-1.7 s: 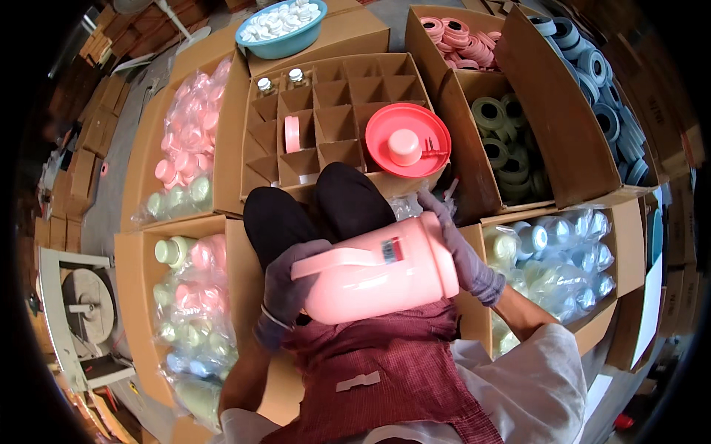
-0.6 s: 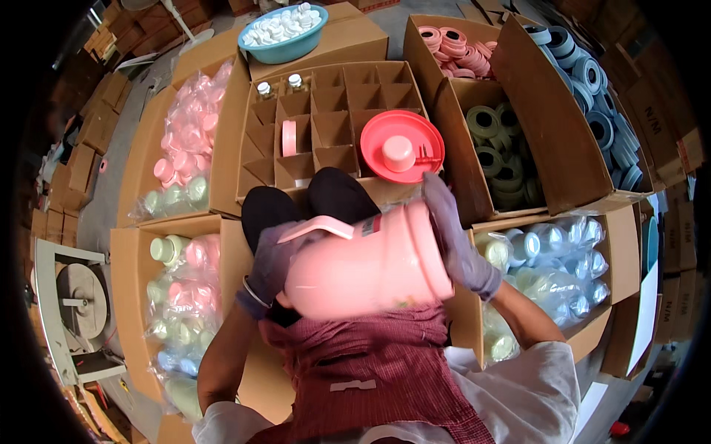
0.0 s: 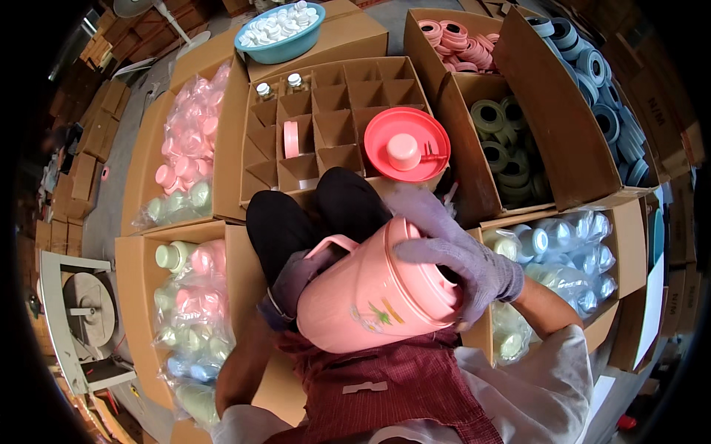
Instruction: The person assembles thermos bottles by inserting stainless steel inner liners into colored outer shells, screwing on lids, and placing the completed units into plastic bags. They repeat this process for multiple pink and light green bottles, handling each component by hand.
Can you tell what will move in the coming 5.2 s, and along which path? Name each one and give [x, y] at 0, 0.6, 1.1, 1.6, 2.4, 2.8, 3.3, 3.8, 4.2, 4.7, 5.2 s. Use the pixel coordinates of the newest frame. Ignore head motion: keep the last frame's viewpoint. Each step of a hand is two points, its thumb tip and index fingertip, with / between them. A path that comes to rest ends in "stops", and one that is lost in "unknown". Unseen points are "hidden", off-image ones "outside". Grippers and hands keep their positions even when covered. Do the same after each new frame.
pink thermos body: [372, 289] [376, 282] [375, 250] [381, 281] [394, 278] [390, 274] [407, 305] [396, 286] [391, 313] [332, 237] [306, 138]
pink cup lid: [403, 151] [403, 151] [403, 151] [403, 151] [403, 151] [403, 151] [403, 151] [403, 151] [403, 151] [408, 153] [386, 209]
left hand: [336, 269]/[336, 258] [325, 274]/[335, 267] [341, 251]/[344, 237] [338, 263]/[341, 255] [341, 261]/[344, 256] [341, 268]/[344, 261] [341, 291]/[349, 287] [332, 279]/[341, 288] [326, 305]/[327, 307] [261, 240]/[274, 231] [320, 191]/[305, 169]
right hand: [440, 313]/[402, 231] [440, 308]/[406, 224] [444, 244]/[434, 224] [432, 315]/[401, 236] [445, 271]/[432, 226] [448, 255]/[430, 212] [459, 318]/[447, 247] [423, 285]/[406, 224] [417, 303]/[392, 271] [411, 170]/[393, 140] [383, 220]/[392, 194]

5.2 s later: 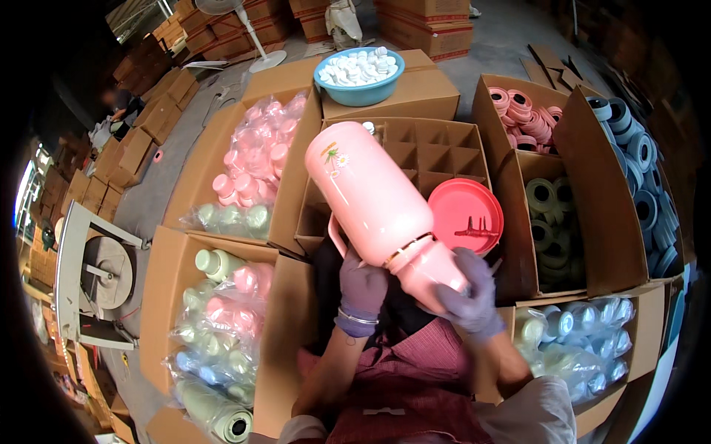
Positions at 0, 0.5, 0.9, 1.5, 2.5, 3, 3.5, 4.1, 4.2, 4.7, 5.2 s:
pink thermos body: [369, 194] [375, 302] [406, 334] [402, 323] [392, 341] [392, 341] [392, 341] [392, 341] [392, 341] [393, 337] [285, 337]
pink cup lid: [435, 280] [407, 273] [385, 268] [382, 257] [383, 272] [383, 272] [383, 272] [383, 272] [383, 272] [399, 267] [206, 315]
clear plastic bag: hidden hidden [249, 171] [259, 166] [313, 162] [369, 182] [388, 182] [365, 245] [369, 241] [385, 317] [258, 334]
left hand: [379, 253]/[368, 228] [376, 246]/[379, 224] [358, 316]/[354, 291] [278, 182]/[267, 169] [298, 210]/[290, 169] [376, 217]/[359, 192] [393, 222]/[376, 187] [341, 303]/[341, 292] [320, 307]/[327, 301] [307, 332]/[312, 324] [269, 367]/[276, 362]
right hand: [431, 290]/[448, 273] [415, 254]/[401, 221] [374, 270]/[366, 251] [367, 247]/[353, 236] [326, 125]/[320, 135] [369, 156]/[369, 150] [395, 196]/[397, 182] [428, 263]/[429, 242] [422, 297]/[432, 279] [439, 382]/[436, 376] [357, 325]/[349, 327]

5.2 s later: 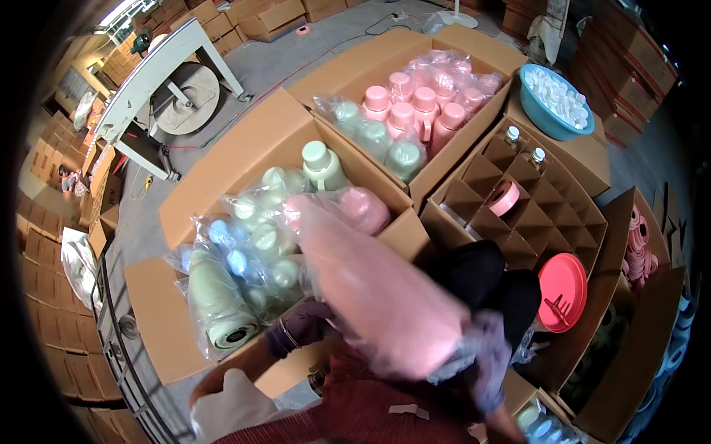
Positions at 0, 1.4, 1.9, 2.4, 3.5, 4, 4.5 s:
pink thermos body: [383, 300] [323, 236] [363, 213] stops
pink cup lid: [311, 222] [322, 224] [348, 219] [380, 212] stops
clear plastic bag: [378, 291] [322, 239] [361, 214] stops
light green thermos shell: [325, 173] [265, 188] [429, 127] [482, 289] [466, 319] [466, 319] [405, 337]
light green cup lid: [315, 155] [258, 174] [482, 224] [601, 307] [560, 281] stops
shiny steel inner liner: [535, 160] [535, 160] [535, 160] [535, 160] [539, 150] [559, 177] [409, 272]
left hand: [327, 307]/[336, 305] [315, 184]/[314, 186] [417, 200]/[414, 188] [435, 309]/[445, 301] [451, 149]/[449, 128] [547, 167]/[542, 114] [392, 272]/[398, 255]
right hand: [472, 340]/[458, 334] [370, 239]/[367, 205] [524, 221]/[470, 197] [583, 327]/[608, 308] [545, 154]/[556, 142] [570, 241]/[553, 239] [448, 397]/[467, 374]

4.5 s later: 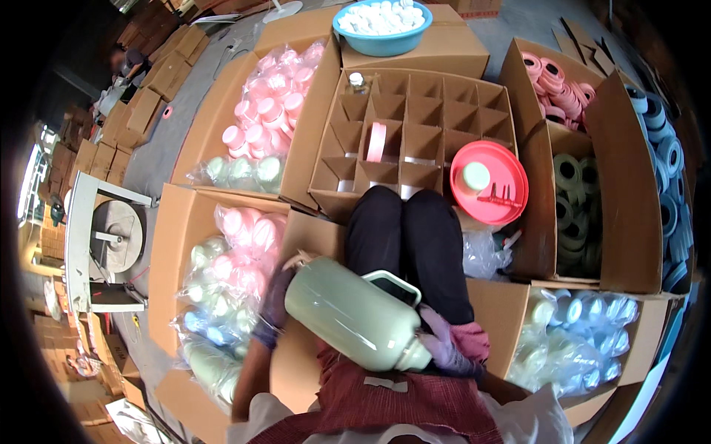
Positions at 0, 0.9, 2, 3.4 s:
light green thermos shell: [353, 314] [383, 209] [410, 294] [391, 295]
shiny steel inner liner: [302, 264] [439, 179] [397, 265] [393, 254]
light green threaded base ring: hidden hidden [569, 204] [392, 150]
left hand: [298, 271]/[301, 253] [389, 218]/[366, 189] [395, 267]/[401, 249] [391, 184]/[390, 153]
right hand: [414, 350]/[415, 321] [410, 213]/[424, 135] [563, 212]/[564, 212] [405, 181]/[386, 150]

